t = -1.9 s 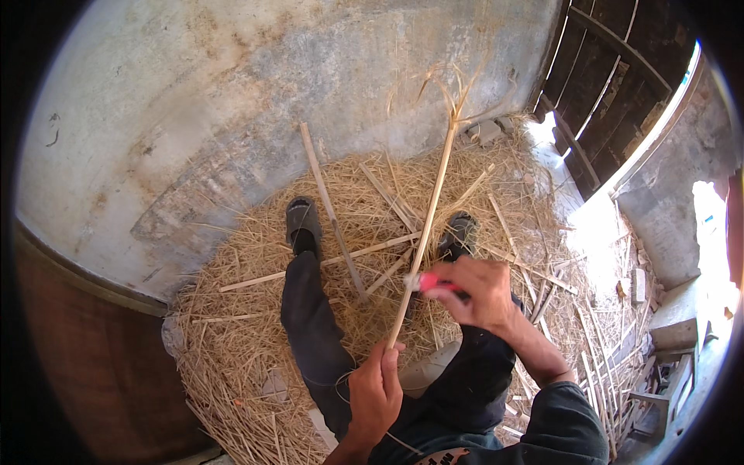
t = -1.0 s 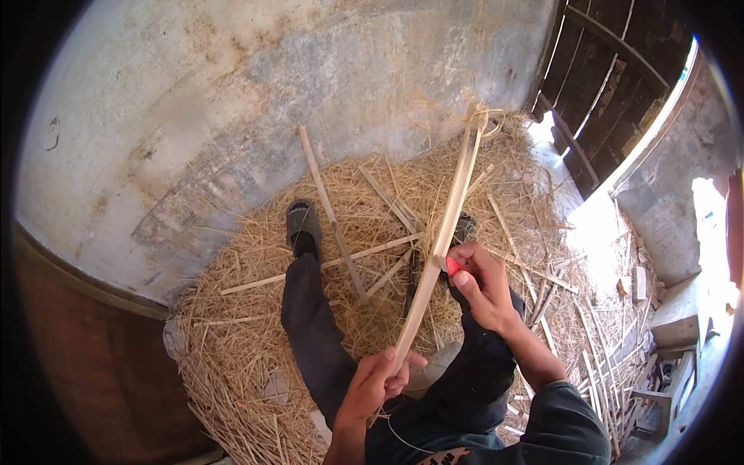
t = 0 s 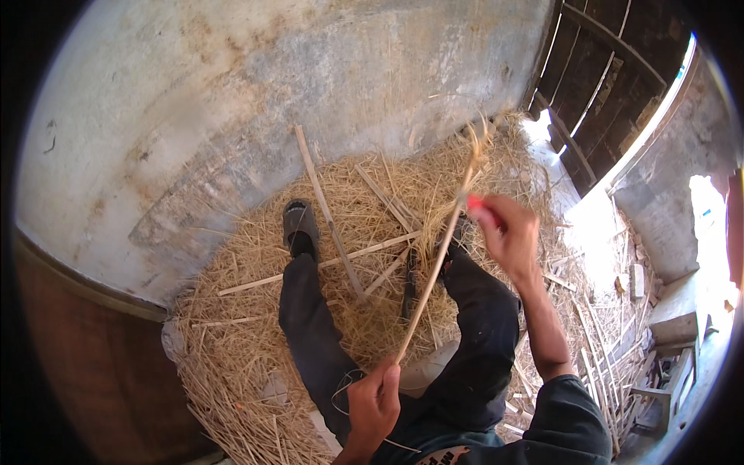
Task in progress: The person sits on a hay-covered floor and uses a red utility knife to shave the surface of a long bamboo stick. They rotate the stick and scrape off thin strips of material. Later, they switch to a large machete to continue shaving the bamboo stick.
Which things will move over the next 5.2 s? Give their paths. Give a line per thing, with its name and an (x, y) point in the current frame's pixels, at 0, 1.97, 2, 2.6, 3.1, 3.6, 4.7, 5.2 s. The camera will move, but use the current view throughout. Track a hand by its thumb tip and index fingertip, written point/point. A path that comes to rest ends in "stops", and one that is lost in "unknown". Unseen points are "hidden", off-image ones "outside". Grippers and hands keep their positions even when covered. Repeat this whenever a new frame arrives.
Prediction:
long bamboo stick: (442, 256) (433, 237) (433, 238) (415, 246) (401, 254) (421, 238) (431, 241) (423, 258)
red utility knife: (480, 207) (442, 288) (439, 291) (431, 284) (459, 250) (424, 300) (431, 297) (442, 262)
left hand: (393, 367)/(398, 354) (388, 346)/(403, 356) (391, 346)/(404, 357) (387, 352)/(396, 371) (381, 360)/(388, 373) (393, 351)/(390, 359) (387, 360)/(388, 387) (391, 371)/(392, 376)
right hand: (472, 208)/(479, 198) (431, 302)/(439, 280) (429, 305)/(437, 283) (424, 293)/(430, 278) (447, 259)/(452, 248) (418, 315)/(426, 292) (423, 310)/(429, 288) (446, 257)/(451, 244)

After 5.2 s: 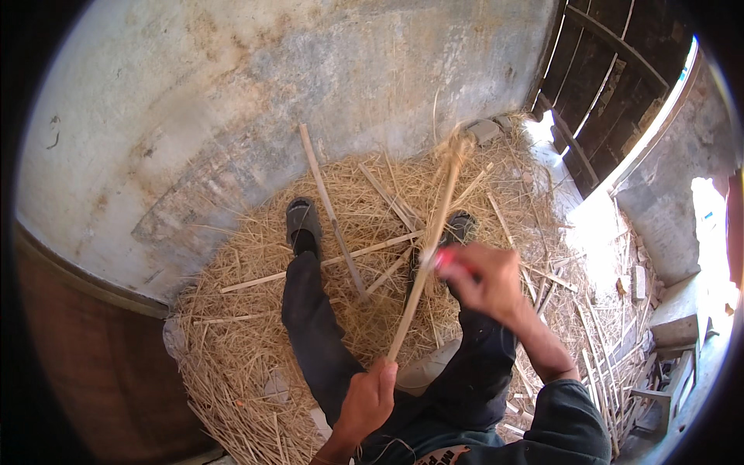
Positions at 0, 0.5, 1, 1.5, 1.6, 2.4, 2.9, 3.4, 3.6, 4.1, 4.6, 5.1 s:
long bamboo stick: (428, 256) (418, 262) (178, 201) (209, 235) (224, 267) (242, 275) (164, 293) (235, 282) (250, 292) (297, 277) (356, 309) (384, 301)
red utility knife: (446, 259) (500, 229) (511, 264) (507, 264) (506, 261) (419, 335) (413, 350) stops
large black machete: (410, 282) (410, 282) (410, 282) (410, 282) (410, 282) (410, 282) (412, 280) (415, 281) (406, 285) (445, 219) (434, 212) (468, 196)
left hand: (394, 368)/(395, 373) (377, 359)/(374, 373) (221, 252)/(235, 250) (216, 284)/(221, 283) (235, 315)/(240, 318) (251, 336)/(259, 345) (181, 292)/(192, 279) (231, 281)/(228, 268) (247, 289)/(245, 278) (288, 290)/(287, 283) (357, 320)/(353, 324) (424, 391)/(420, 356)
right hand: (451, 255)/(455, 241) (503, 223)/(484, 226) (485, 269)/(485, 255) (476, 278)/(480, 265) (477, 280)/(482, 267) (400, 321)/(406, 317) (407, 302)/(423, 298) (404, 298)/(411, 306) (405, 300)/(409, 304) (444, 259)/(443, 253) (418, 264)/(405, 250) (423, 241)/(404, 239)

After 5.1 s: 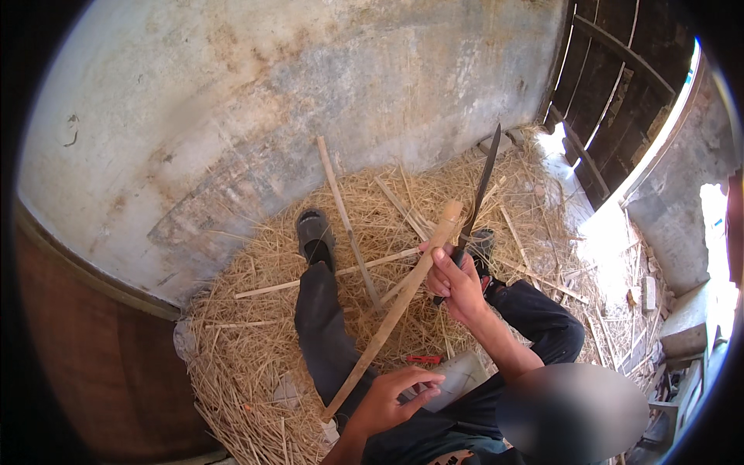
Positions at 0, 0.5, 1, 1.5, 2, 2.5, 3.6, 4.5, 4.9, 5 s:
long bamboo stick: (398, 308) (386, 309) (398, 306) (382, 310) (371, 312) (386, 313) (385, 312) (385, 312) (377, 315) (378, 313)
large black machete: (477, 207) (433, 204) (404, 263) (410, 228) (445, 190) (411, 242) (429, 257) (424, 228) (414, 221) (397, 268)
left hand: (434, 396)/(430, 363) (385, 334)/(377, 347) (394, 335)/(383, 347) (381, 332)/(373, 344) (369, 337)/(366, 354) (385, 335)/(382, 347) (367, 335)/(379, 363) (377, 343)/(375, 350) (371, 344)/(373, 359) (371, 342)/(372, 360)
right hand: (437, 251)/(418, 249) (452, 257)/(456, 245) (439, 273)/(461, 250) (433, 258)/(454, 240) (463, 235)/(474, 228) (430, 282)/(445, 259) (430, 298)/(446, 274) (433, 257)/(456, 239) (424, 272)/(446, 255) (423, 281)/(442, 260)

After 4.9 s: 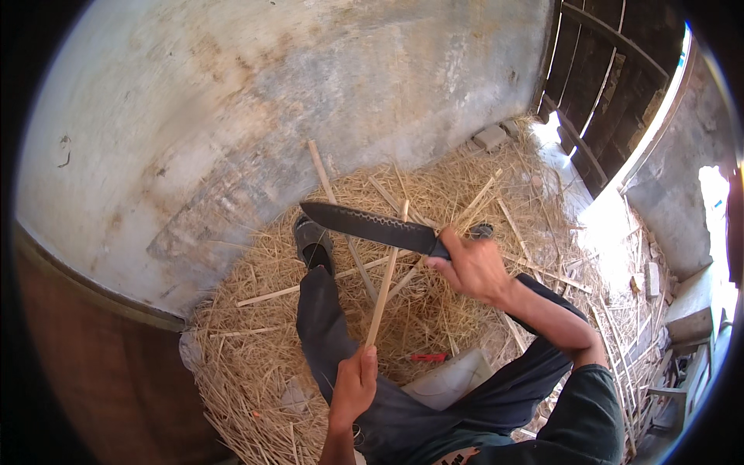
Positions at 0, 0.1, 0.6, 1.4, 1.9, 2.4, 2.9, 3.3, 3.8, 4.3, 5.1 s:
long bamboo stick: (377, 317) (378, 316) (371, 318) (366, 315) (366, 315) (355, 318) (374, 317) (358, 321) (376, 320) (306, 318) (289, 306)
large black machete: (393, 232) (376, 282) (384, 230) (435, 150) (386, 241) (479, 125) (388, 231) (504, 127) (397, 237) (503, 130) (464, 168)
left hand: (372, 348)/(375, 362) (372, 345)/(375, 363) (365, 344)/(367, 365) (373, 345)/(366, 354) (368, 338)/(361, 350) (355, 351)/(348, 358) (378, 345)/(367, 345) (355, 360)/(359, 370) (372, 346)/(374, 362) (304, 363)/(303, 365) (248, 341)/(253, 312)
right hand: (421, 273)/(443, 254) (420, 282)/(439, 260) (420, 254)/(442, 237) (453, 195)/(463, 197) (418, 270)/(440, 256) (489, 167)/(496, 179) (422, 272)/(442, 260) (504, 164)/(503, 173) (432, 272)/(452, 260) (519, 172)/(522, 197) (469, 216)/(459, 230)

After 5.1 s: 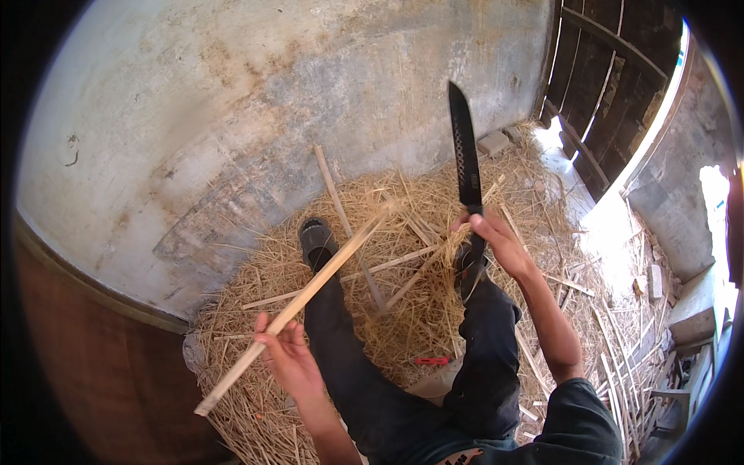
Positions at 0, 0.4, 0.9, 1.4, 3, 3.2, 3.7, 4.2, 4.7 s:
long bamboo stick: (296, 306) (350, 300) (392, 294) (374, 284) (394, 299) stops
large black machete: (467, 172) (469, 191) (483, 183) (484, 157) (419, 217) (401, 259) (415, 212) (401, 260) (398, 276)
left hand: (254, 339)/(261, 311) (310, 340)/(320, 317) (416, 379)/(406, 345) (355, 344)/(356, 359) (380, 347)/(378, 359) (383, 348)/(381, 358) (378, 350)/(378, 361) (383, 345)/(381, 357) (379, 352)/(379, 362)
right hand: (472, 218)/(463, 232) (438, 229)/(437, 248) (427, 228)/(457, 232) (467, 205)/(467, 214) (441, 255)/(457, 246) (444, 249)/(455, 244) (441, 242)/(455, 234) (437, 272)/(448, 251) (435, 282)/(447, 263)

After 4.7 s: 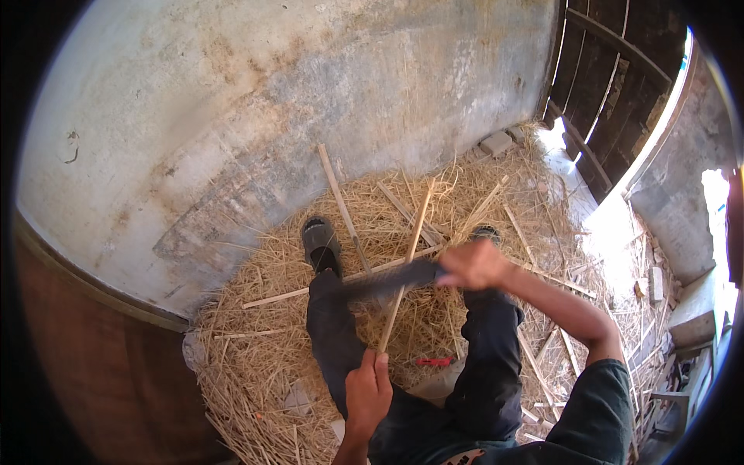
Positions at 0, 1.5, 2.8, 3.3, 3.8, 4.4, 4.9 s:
long bamboo stick: (398, 299) (405, 288) (407, 296) (388, 292) (405, 281) (407, 291) (400, 294)
large black machete: (401, 278) (397, 266) (411, 252) (485, 164) (392, 293) (399, 271) (401, 273)
left hand: (382, 354)/(381, 364) (380, 360)/(386, 376) (384, 372)/(384, 382) (366, 362)/(385, 381) (384, 355)/(398, 369) (404, 366)/(399, 371) (387, 368)/(380, 376)
right hand: (439, 284)/(451, 264) (439, 275)/(453, 259) (446, 277)/(458, 258) (502, 209)/(501, 221) (434, 315)/(447, 296) (440, 293)/(455, 279) (437, 290)/(451, 272)

